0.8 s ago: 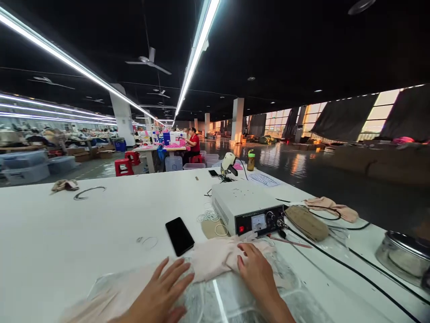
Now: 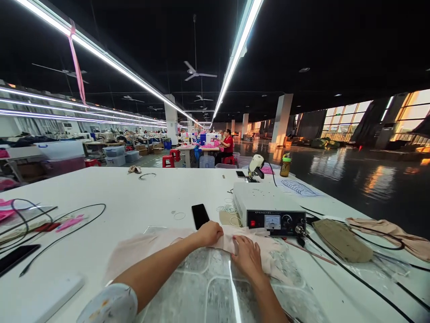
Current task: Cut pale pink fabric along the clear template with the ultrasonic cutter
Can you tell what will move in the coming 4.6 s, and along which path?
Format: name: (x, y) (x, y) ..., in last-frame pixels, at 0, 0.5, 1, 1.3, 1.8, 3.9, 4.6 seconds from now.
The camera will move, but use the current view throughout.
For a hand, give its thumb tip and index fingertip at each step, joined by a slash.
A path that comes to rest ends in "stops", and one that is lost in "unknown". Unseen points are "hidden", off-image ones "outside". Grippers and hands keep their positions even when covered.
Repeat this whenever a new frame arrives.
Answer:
single pale pink fabric piece: (230, 242) (232, 236) (237, 236) (233, 236) (210, 306) (222, 304) (227, 301)
right hand: (231, 246)/(235, 238) (233, 241)/(236, 234) (237, 237)/(240, 231) (236, 236)/(240, 230) outside/(227, 311) unknown

